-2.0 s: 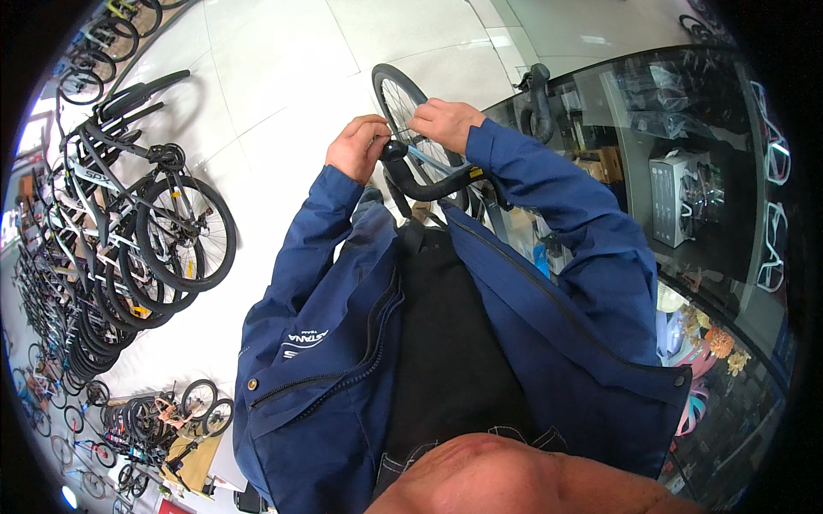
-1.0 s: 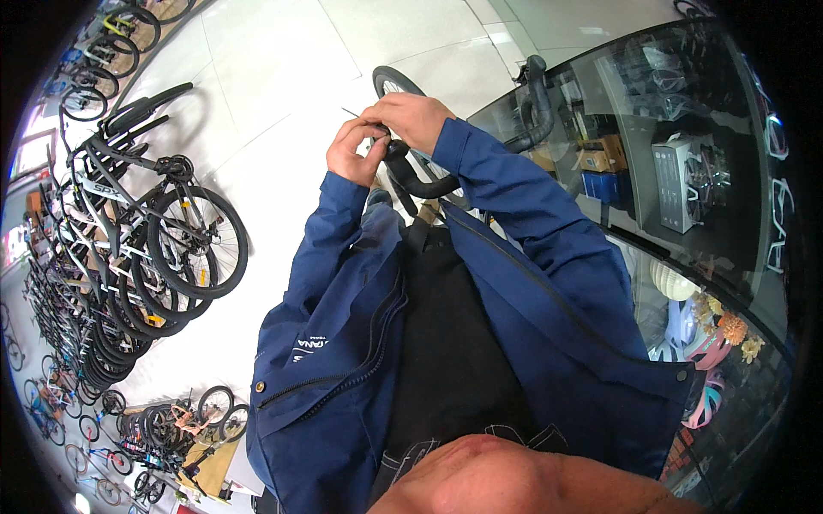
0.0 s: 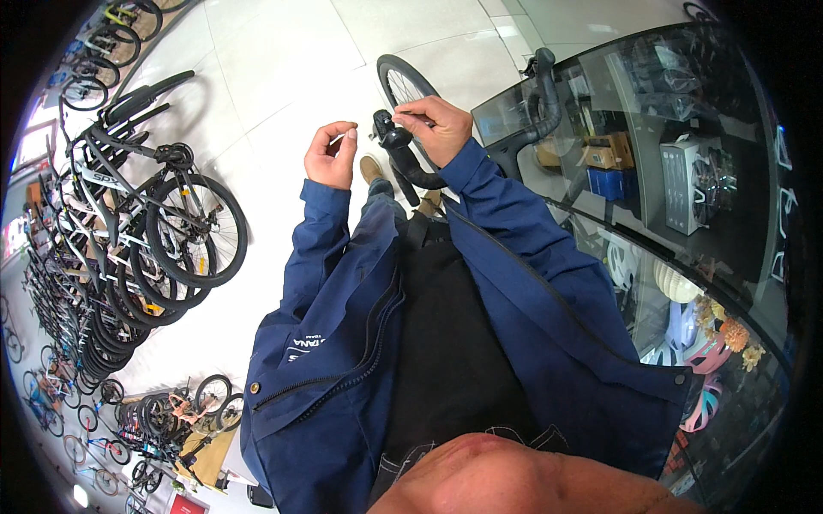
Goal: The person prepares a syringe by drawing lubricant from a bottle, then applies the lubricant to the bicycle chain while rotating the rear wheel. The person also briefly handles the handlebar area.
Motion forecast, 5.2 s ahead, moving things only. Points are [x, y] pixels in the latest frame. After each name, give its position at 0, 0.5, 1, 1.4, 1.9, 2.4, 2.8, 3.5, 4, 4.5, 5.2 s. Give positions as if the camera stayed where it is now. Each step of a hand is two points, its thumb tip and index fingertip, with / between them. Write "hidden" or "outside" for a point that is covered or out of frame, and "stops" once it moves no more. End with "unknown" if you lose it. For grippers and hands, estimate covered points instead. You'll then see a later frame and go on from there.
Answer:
thin metal hex key: [417, 120] hidden hidden hidden hidden hidden [434, 108] [436, 85] [461, 261] [431, 357] [526, 418]
left hand: [352, 132]/[350, 125] [398, 136]/[405, 116] [405, 118]/[390, 119] [389, 121]/[399, 111] [415, 121]/[405, 108] [421, 114]/[419, 106] [422, 113]/[421, 103] [432, 92]/[442, 85] [460, 260]/[466, 257] [439, 341]/[443, 331] [463, 333]/[466, 324]
right hand: [401, 118]/[401, 110] [401, 122]/[391, 114] [392, 122]/[394, 117] [388, 119]/[392, 111] [406, 115]/[416, 113] [406, 114]/[415, 112] [397, 120]/[416, 117] [420, 116]/[429, 113] [446, 285]/[452, 278] [429, 355]/[430, 354] [517, 421]/[516, 417]

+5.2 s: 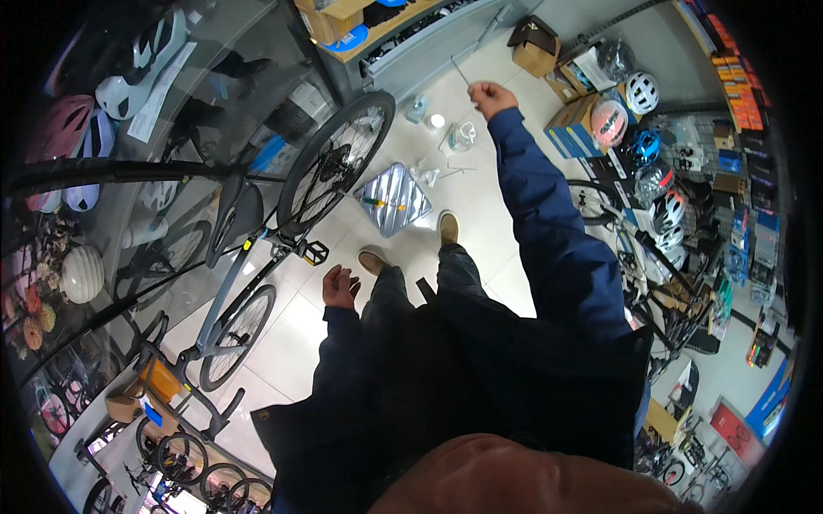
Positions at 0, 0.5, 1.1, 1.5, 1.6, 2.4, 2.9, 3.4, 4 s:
left hand: [344, 272]/[339, 267] [392, 286]/[388, 285] [426, 285]/[421, 285] [423, 295]/[420, 295] [421, 299]/[417, 298] [393, 334]/[397, 331] [423, 268]/[424, 267] [410, 225]/[403, 221] [408, 266]/[399, 262]
right hand: [471, 88]/[469, 90] outside [467, 104]/[464, 97] [456, 227]/[460, 226] [452, 232]/[456, 230] [418, 200]/[418, 188] [482, 128]/[487, 120] [415, 111]/[418, 96] [428, 99]/[421, 84]

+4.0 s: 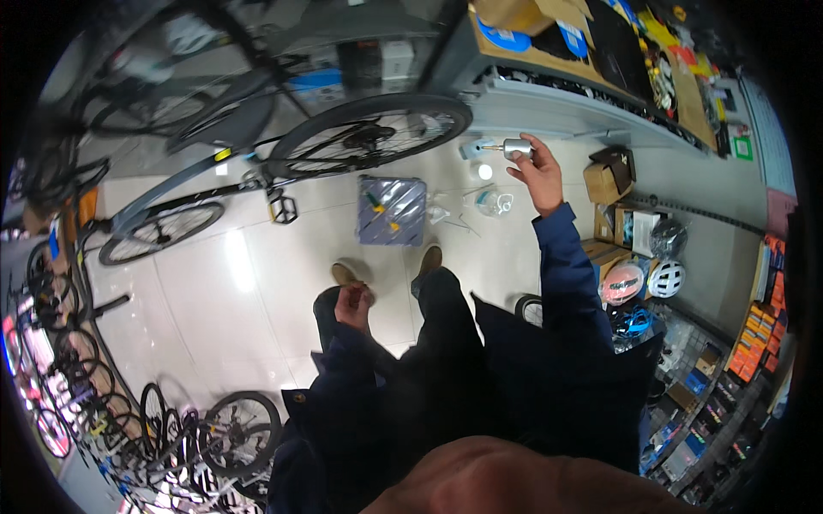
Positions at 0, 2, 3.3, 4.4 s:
small silver bleed funnel: [516, 149] [66, 308] stops
left hand: [366, 292]/[359, 282] [82, 304]/[77, 306] stops
right hand: [515, 155]/[519, 136] [70, 315]/[60, 306] stops

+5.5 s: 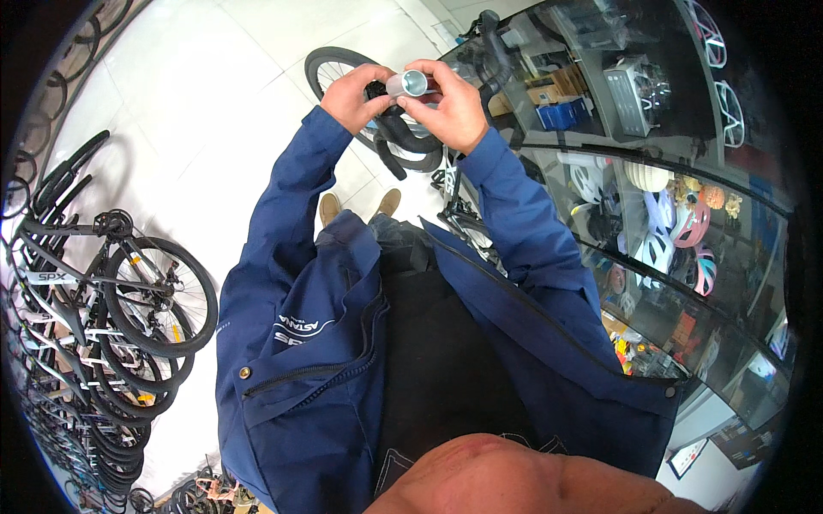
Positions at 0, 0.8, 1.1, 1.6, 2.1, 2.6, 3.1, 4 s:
left hand: [386, 95]/[389, 78] [391, 97]/[393, 82] [390, 97]/[392, 81] [391, 96]/[396, 81] [388, 95]/[395, 79] [388, 95]/[396, 78] [385, 97]/[392, 83] [359, 98]/[377, 79]
right hand: [404, 100]/[412, 69] [410, 106]/[421, 76] [410, 105]/[422, 76] [408, 103]/[423, 76] [407, 104]/[422, 76] [408, 104]/[420, 76] [407, 105]/[419, 77] [389, 109]/[408, 77]

